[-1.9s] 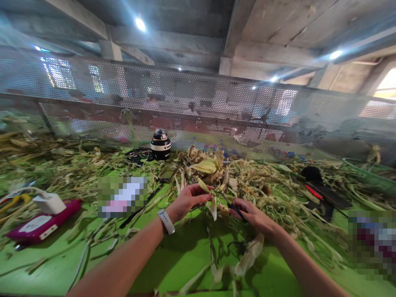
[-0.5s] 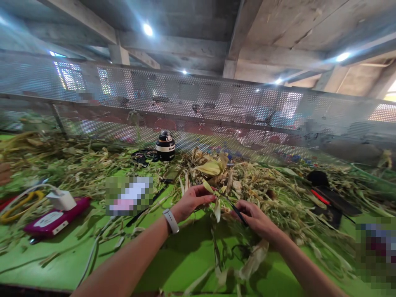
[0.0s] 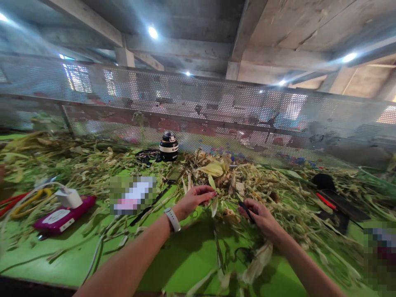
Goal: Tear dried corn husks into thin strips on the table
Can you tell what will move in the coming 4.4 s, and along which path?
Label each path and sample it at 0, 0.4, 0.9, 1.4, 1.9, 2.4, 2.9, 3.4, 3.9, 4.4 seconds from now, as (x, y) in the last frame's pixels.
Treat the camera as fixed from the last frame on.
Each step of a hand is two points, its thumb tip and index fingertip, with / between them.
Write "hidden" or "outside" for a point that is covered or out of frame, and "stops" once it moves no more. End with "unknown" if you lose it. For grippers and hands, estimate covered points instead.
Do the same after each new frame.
black scissors: (246, 210) (249, 214) (244, 220) (243, 220) (242, 221) (242, 220) (249, 216) (245, 231) (244, 236) (244, 236)
small pale corn husk piece: (214, 195) (214, 199) (217, 213) (217, 213) (216, 213) (215, 209) (213, 207) (215, 206) (218, 211) (218, 210)
left hand: (216, 195)/(216, 194) (215, 202)/(217, 201) (217, 214)/(219, 216) (217, 214)/(219, 216) (217, 213)/(219, 214) (216, 210)/(217, 211) (214, 208)/(214, 207) (216, 203)/(214, 206) (219, 208)/(218, 212) (219, 208)/(218, 211)
right hand: (237, 208)/(246, 216) (245, 214)/(243, 219) (235, 223)/(242, 226) (235, 222)/(241, 227) (234, 222)/(241, 226) (233, 220)/(244, 223) (239, 219)/(250, 221) (239, 238)/(250, 238) (237, 242)/(247, 239) (236, 243)/(246, 239)

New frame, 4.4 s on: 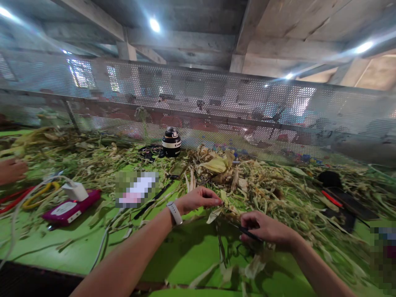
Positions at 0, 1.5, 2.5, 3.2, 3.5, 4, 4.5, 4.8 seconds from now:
black scissors: (246, 232) (246, 232) (255, 200) (253, 203) stops
small pale corn husk piece: (221, 205) (221, 207) (222, 191) (227, 196) (229, 200) (233, 203) (233, 207) (233, 206)
left hand: (222, 204)/(221, 207) (222, 205)/(221, 207) (217, 193)/(218, 186) (226, 199)/(224, 192) (228, 201)/(226, 194) (233, 208)/(232, 206) stops
right hand: (239, 239)/(249, 235) (240, 238)/(251, 233) (255, 206)/(255, 199) (257, 206)/(255, 204) (242, 199)/(241, 197) (238, 198)/(239, 210) (236, 203)/(238, 212) (237, 200)/(236, 208)

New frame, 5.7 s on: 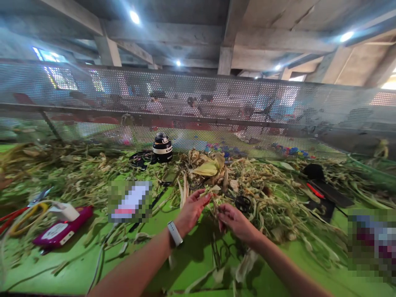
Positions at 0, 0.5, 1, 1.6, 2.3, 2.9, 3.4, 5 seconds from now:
small pale corn husk piece: (216, 205) (213, 204) (222, 189) (214, 160) hidden hidden hidden hidden
yellow-green corn husk bundle: (207, 169) (207, 169) (207, 169) (207, 169) (204, 171) (204, 159) (200, 189) (202, 186)
left hand: (210, 196)/(205, 191) (208, 193)/(203, 190) (197, 183)/(208, 190) (202, 187)/(210, 195) (208, 193)/(210, 198) (198, 185)/(194, 177) (207, 202)/(206, 191) (198, 200)/(199, 189)
right hand: (217, 214)/(217, 215) (221, 214)/(215, 214) (227, 188)/(230, 195) (214, 153)/(215, 158) (209, 179)/(204, 173) (205, 157)/(216, 165) (211, 184)/(210, 185) (223, 181)/(228, 168)

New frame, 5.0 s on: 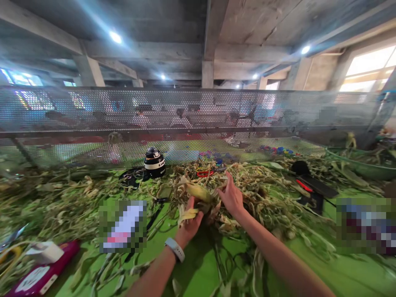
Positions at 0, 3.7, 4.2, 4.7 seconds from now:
yellow-green corn husk bundle: (199, 197) (200, 202) (201, 194) (211, 200)
right hand: (219, 188)/(223, 175) (217, 185)/(214, 189) (220, 181)/(218, 182) (217, 186)/(213, 189)

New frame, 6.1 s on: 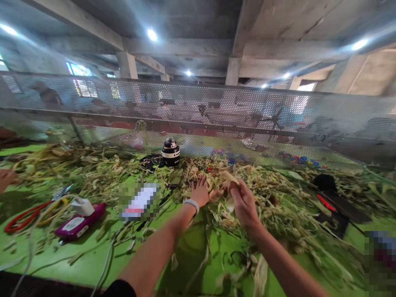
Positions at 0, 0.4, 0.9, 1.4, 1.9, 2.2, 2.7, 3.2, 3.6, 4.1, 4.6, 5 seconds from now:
broad pale corn husk leaf: (230, 179) (224, 209) (229, 197) (244, 192) (215, 210) (254, 197) (223, 205) (218, 204) (214, 205) stops
left hand: (215, 191)/(211, 178) (221, 207)/(219, 204) (202, 191)/(201, 199) (192, 191)/(185, 198) (213, 204)/(209, 216) (174, 177)/(170, 192) (208, 199)/(202, 205) (218, 210)/(212, 214) (216, 207)/(212, 211) (216, 209)/(211, 214) stops
right hand: (229, 188)/(227, 191) (220, 197)/(225, 197) (228, 197)/(233, 200) (239, 189)/(240, 193) (213, 207)/(217, 205) (251, 187)/(256, 190) (219, 201)/(219, 199) (221, 199)/(222, 202) (214, 207)/(219, 212) (215, 210)/(218, 215) stops

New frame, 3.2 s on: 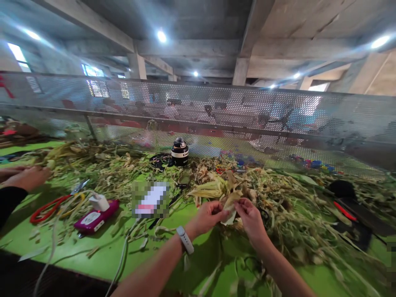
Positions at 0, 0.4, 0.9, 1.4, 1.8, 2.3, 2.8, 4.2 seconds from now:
broad pale corn husk leaf: (230, 207) (227, 208) (226, 208) (227, 211) (226, 211) (227, 211) (226, 210) (224, 213)
right hand: (233, 202)/(234, 204) (227, 209)/(231, 215) (227, 213)/(230, 217) (226, 214)/(229, 217) (226, 213)/(230, 218) (226, 215)/(227, 219) (228, 215)/(228, 222) (224, 220)/(225, 224)

